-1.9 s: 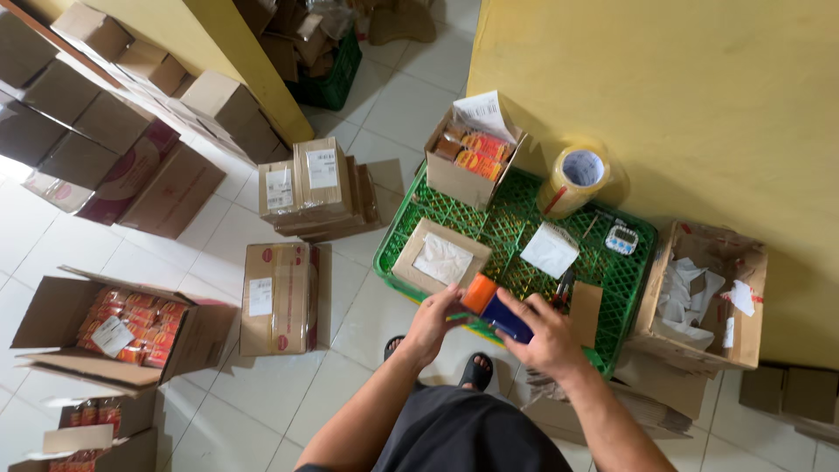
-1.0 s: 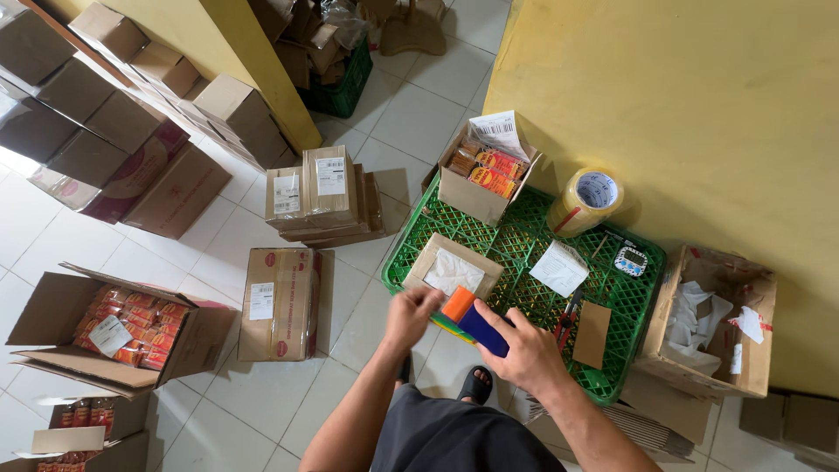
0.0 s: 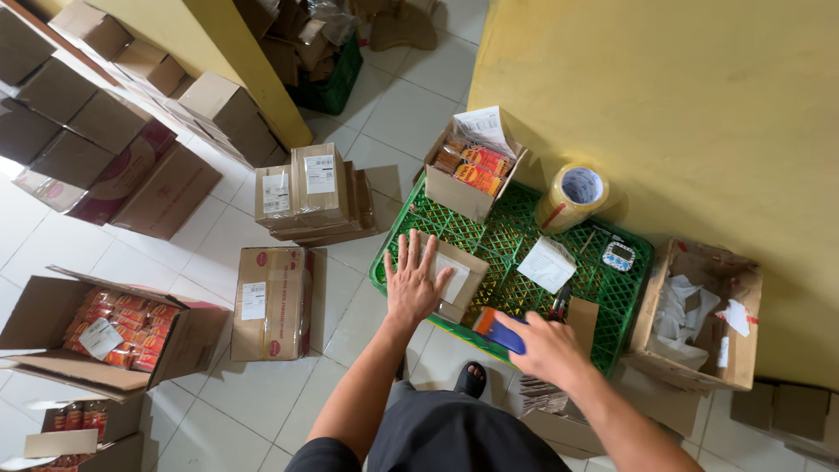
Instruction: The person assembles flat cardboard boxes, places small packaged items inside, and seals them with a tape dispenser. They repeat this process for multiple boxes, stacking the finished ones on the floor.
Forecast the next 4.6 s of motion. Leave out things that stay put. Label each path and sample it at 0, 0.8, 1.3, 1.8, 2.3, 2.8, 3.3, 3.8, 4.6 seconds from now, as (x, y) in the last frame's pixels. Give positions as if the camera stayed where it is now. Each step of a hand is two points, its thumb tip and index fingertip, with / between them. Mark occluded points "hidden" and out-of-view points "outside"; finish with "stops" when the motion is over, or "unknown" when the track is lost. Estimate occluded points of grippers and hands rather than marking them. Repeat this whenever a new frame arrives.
orange and blue tape dispenser: (499, 330) (521, 311) stops
white shipping label: (547, 265) (547, 264) (530, 269) (513, 277) (526, 285) (476, 339) (478, 301) (544, 251) (445, 269)
left hand: (452, 268)/(432, 232) (461, 315)/(470, 277) (450, 313)/(451, 299) (469, 328)/(477, 330) (482, 342)/(480, 344) (475, 320)/(473, 323) (447, 307)/(451, 309) (425, 332)/(441, 321) (416, 261)/(408, 263)
right hand: (512, 347)/(497, 310) (557, 271)/(592, 260) (544, 277)/(548, 251) (530, 287)/(540, 254) (543, 299)/(558, 264) (482, 333)/(482, 315) (523, 297)/(515, 298) (533, 314)/(529, 309) (477, 277)/(482, 278)

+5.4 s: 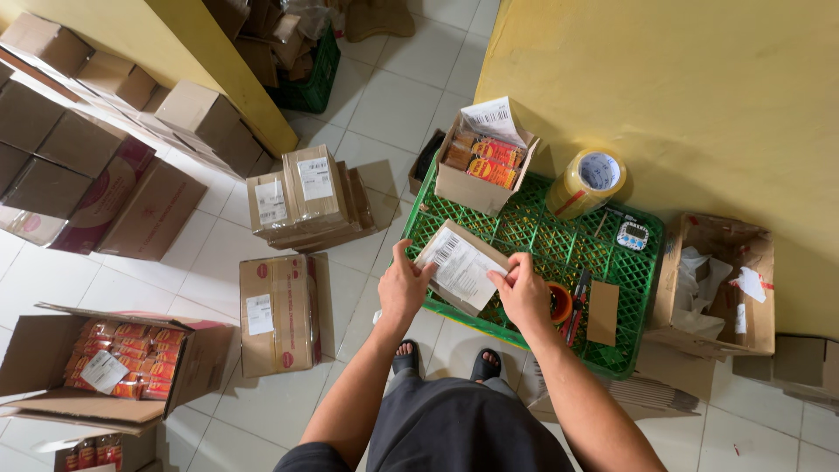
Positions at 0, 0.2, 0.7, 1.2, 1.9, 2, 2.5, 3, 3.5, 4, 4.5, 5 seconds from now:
small sealed cardboard box: (460, 269) (460, 269) (467, 269) (461, 272) (461, 272) (461, 272) (461, 269) (241, 255) (76, 225) outside outside outside
white shipping label: (461, 269) (462, 267) (470, 272) (461, 271) (461, 271) (461, 271) (459, 259) (239, 253) (71, 221) outside outside outside
white label backing paper: (378, 317) (412, 312) (516, 314) (543, 293) (720, 275) (743, 270) hidden hidden hidden hidden hidden hidden
left hand: (432, 266)/(405, 242) (426, 271)/(400, 250) (467, 262)/(455, 234) (529, 354)/(528, 302) (647, 324)/(648, 282) (583, 294)/(584, 262) (432, 298)/(400, 287) (270, 271)/(252, 281) (109, 247)/(107, 268) (7, 199)/(24, 222) (9, 160)/(5, 171) (157, 124)/(124, 99)
right hand: (491, 274)/(511, 264) (494, 283)/(511, 272) (508, 304)/(504, 285) (548, 294)/(542, 279) (690, 296)/(719, 278) (686, 277)/(723, 261) (473, 294)/(471, 220) (282, 299)/(262, 221) (136, 232)/(113, 186) (44, 180)/(20, 148) (49, 154)/(12, 125) (159, 124)/(153, 87)

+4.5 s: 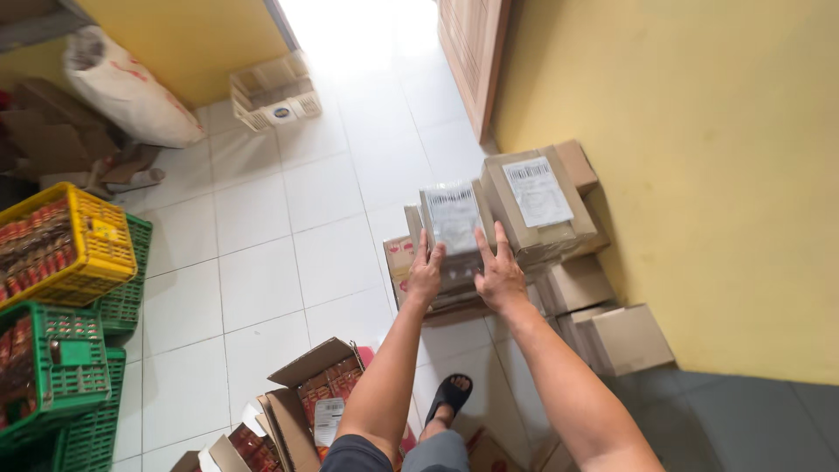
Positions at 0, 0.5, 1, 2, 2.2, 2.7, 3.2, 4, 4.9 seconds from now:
small sealed cardboard box: (456, 226) (544, 183) stops
white shipping label: (455, 218) (469, 255) hidden hidden hidden hidden hidden hidden hidden
left hand: (440, 245)/(421, 230) (626, 421)/(630, 382) outside outside outside outside/(592, 470) outside outside outside
right hand: (471, 270)/(475, 229) (622, 412)/(669, 392) outside outside outside outside outside outside outside

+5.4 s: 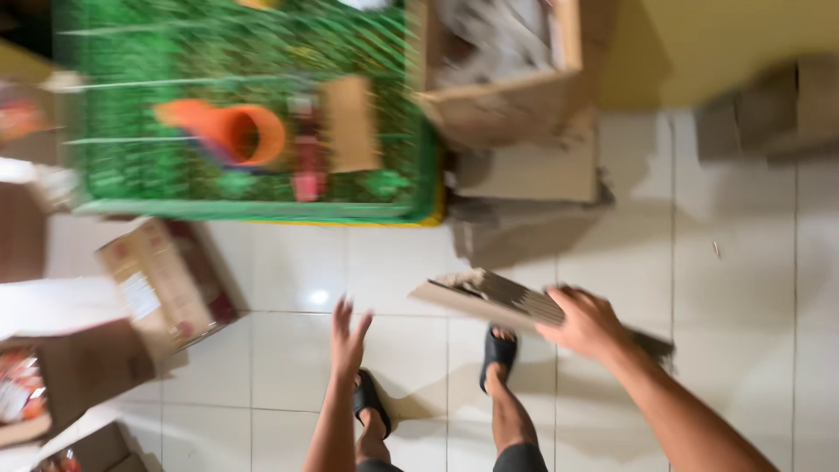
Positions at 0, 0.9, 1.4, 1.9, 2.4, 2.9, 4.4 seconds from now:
orange and blue tape dispenser: (225, 134) (225, 134) (274, 111) (232, 62) stops
bunch of flattened cardboard boxes: (537, 315) (121, 261) (157, 248) (224, 179) (232, 178) (236, 232) (236, 232)
plain brown folding carton: hidden hidden hidden (226, 169) (212, 175) outside outside
left hand: (369, 314)/(343, 295) (56, 348)/(74, 333) (75, 329)/(87, 313) (147, 228)/(163, 224) (162, 205)/(132, 203) outside (13, 96)/outside
right hand: (540, 324)/(545, 291) (234, 294)/(250, 296) (338, 150)/(345, 133) (320, 119)/(344, 89) (284, 147)/(313, 108) (19, 84)/(25, 34) outside/(35, 67)

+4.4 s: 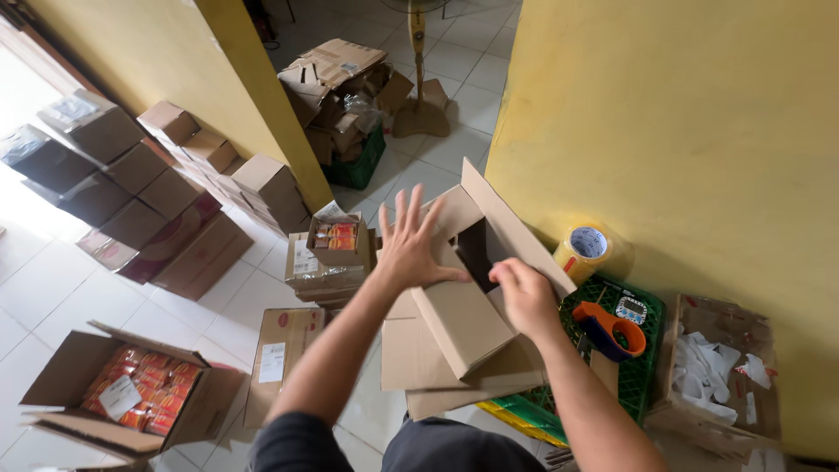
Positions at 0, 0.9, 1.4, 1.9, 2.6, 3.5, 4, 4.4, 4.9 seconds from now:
orange and blue tape dispenser: (610, 332) (610, 332) (610, 332) (605, 340) (476, 246) (466, 254) (459, 253) (463, 257) (565, 361)
plain brown folding carton: (475, 273) (457, 285) (471, 291) (485, 293) (489, 308) (478, 307) (478, 307) (477, 306) (498, 309)
left hand: (467, 282)/(438, 199) (446, 230)/(415, 193) (447, 218)/(437, 213) (450, 222)/(438, 216) (446, 221)/(439, 215) (441, 203)/(438, 207) (432, 193)/(428, 200) (445, 222)/(442, 224) (460, 231)/(444, 242)
right hand: (499, 270)/(493, 278) (452, 215)/(453, 199) (585, 226)/(593, 217) (588, 356)/(605, 337) (477, 267)/(486, 216) (471, 283)/(477, 232) (465, 280)/(475, 233) (461, 289)/(470, 235) (565, 397)/(564, 337)

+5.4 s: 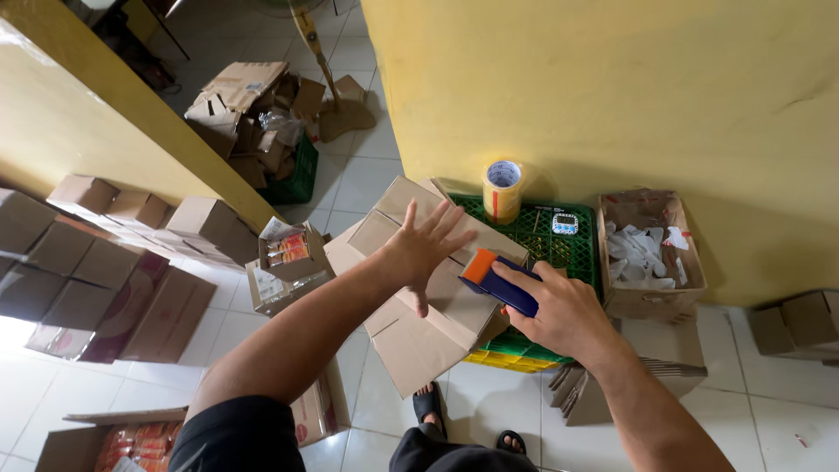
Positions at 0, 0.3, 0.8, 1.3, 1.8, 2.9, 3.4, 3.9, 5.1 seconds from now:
orange and blue tape dispenser: (501, 283) (503, 288) (519, 319) (514, 315) (524, 321) (532, 151) (478, 188) (509, 185) (545, 254)
plain brown folding carton: (439, 260) (435, 261) (434, 257) (430, 251) (439, 256) (417, 253) stops
left hand: (413, 316)/(472, 230) (412, 319)/(478, 237) (409, 315)/(475, 234) (441, 354)/(481, 278) (381, 215)/(375, 185) (401, 305)/(355, 278) (444, 170)/(456, 187) (392, 160)/(394, 176) (419, 176)/(403, 193)
right hand: (508, 312)/(493, 260) (512, 319)/(499, 270) (539, 343)/(521, 308) (511, 340)/(500, 298) (514, 338)/(530, 284) (532, 173)/(526, 140) (485, 217)/(489, 159) (526, 217)/(505, 170) (534, 277)/(529, 245)

